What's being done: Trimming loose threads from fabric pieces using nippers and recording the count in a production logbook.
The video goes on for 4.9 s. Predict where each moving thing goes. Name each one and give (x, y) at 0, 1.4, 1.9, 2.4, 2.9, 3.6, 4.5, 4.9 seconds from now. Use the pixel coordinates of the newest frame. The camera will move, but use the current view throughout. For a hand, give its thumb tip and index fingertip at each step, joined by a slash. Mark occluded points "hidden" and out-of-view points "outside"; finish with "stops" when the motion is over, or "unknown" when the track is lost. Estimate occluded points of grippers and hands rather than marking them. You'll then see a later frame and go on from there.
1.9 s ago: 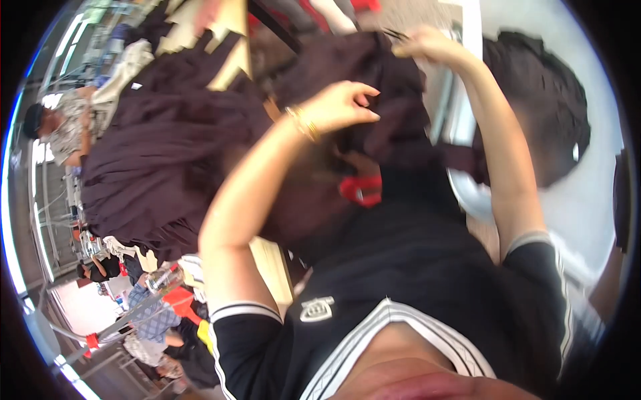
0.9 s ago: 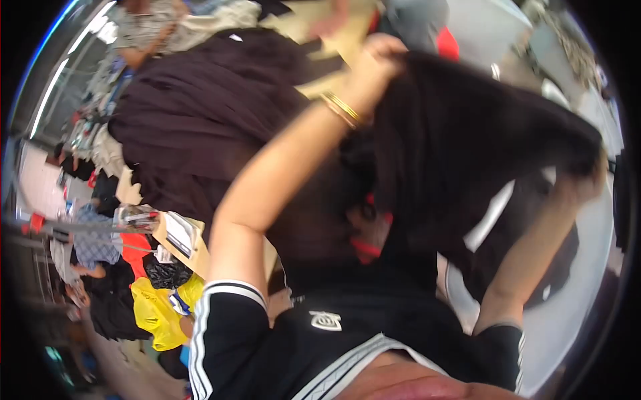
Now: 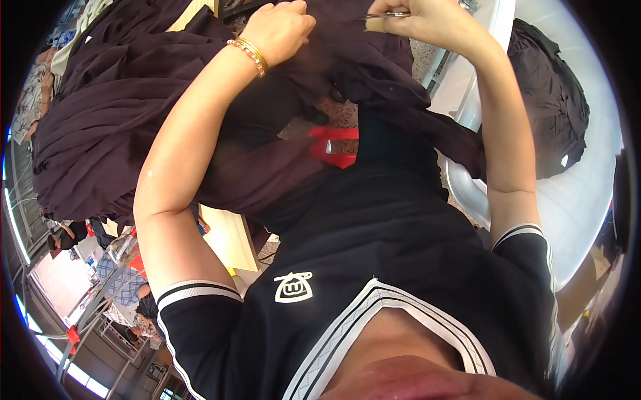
metal thread nippers: (391, 15) outside outside outside outside outside outside outside
dark purple fabric piece: (366, 65) (330, 27) (353, 23) (343, 21) (347, 28) (349, 34) (348, 24) (345, 29)
left hand: (311, 40)/(306, 27) outside outside outside outside outside outside outside
right hand: (380, 25)/(384, 17) outside outside outside outside outside outside outside

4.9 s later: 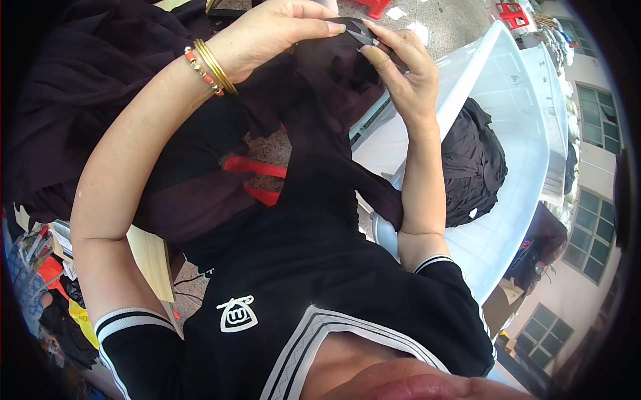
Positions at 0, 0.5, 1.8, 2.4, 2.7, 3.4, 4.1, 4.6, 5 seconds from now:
metal thread nippers: (365, 39) (375, 35) (363, 47) (367, 67) (398, 65) (479, 69) hidden hidden (356, 50)
dark purple fabric piece: (330, 80) (329, 85) (324, 85) (304, 81) (355, 73) (71, 120) (57, 61) hidden hidden
dark purple fabric piece: hidden hidden hidden hidden hidden (304, 61) (304, 61) (332, 68) (361, 109)
left hand: (336, 26)/(340, 28) (345, 34)/(349, 37) (335, 42)/(341, 43) outside (331, 80)/(320, 38) unknown
right hand: (365, 53)/(369, 25) (366, 51)/(365, 36) (362, 62)/(363, 37) (352, 73)/(364, 69) (421, 61)/(400, 49) (469, 57)/(450, 33) (433, 44)/(412, 38) (381, 39)/(377, 37) (353, 70)/(339, 65)

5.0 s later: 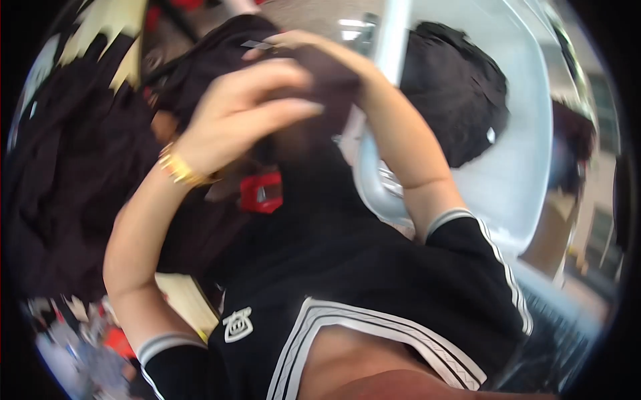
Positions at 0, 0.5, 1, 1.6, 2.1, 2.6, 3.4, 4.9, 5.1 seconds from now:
metal thread nippers: (260, 45) hidden hidden (307, 12) (294, 33) (314, 11) (262, 22) outside (281, 5)
dark purple fabric piece: (306, 90) (281, 68) (277, 78) (269, 98) (246, 83) (256, 80) (249, 78) (262, 76) (259, 78)
left hand: (304, 115)/(305, 97) (192, 86)/(183, 81) (202, 55)/(195, 57) (258, 94)/(257, 89) (219, 74)/(206, 93) (229, 30)/(235, 24) (219, 23)/(234, 19) (234, 36)/(245, 30) (225, 30)/(237, 25)
right hand: (265, 64)/(257, 65) outside (349, 7)/(338, 24) (286, 21)/(289, 27) (279, 38)/(285, 48) (285, 15)/(278, 5) (264, 34)/(258, 8) outside (279, 21)/outside

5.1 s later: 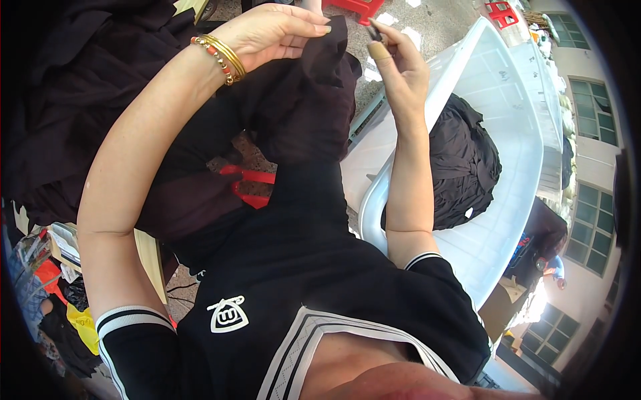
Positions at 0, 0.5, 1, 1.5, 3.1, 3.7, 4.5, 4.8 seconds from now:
metal thread nippers: (376, 34) (350, 42) (339, 50) (337, 52) hidden hidden hidden hidden
dark purple fabric piece: hidden hidden hidden hidden (287, 80) (313, 103) (305, 106) (319, 99)
left hand: (317, 26)/(325, 27) (322, 33)/(328, 33) (310, 7)/(318, 11) (309, 2)/(317, 6) unknown
right hand: (367, 47)/(374, 26) (352, 56)/(355, 36) (340, 63)/(343, 38) (335, 65)/(339, 39) (391, 34)/(395, 25) (416, 31)/(415, 21) (403, 32)/(404, 22) (401, 37)/(400, 27)

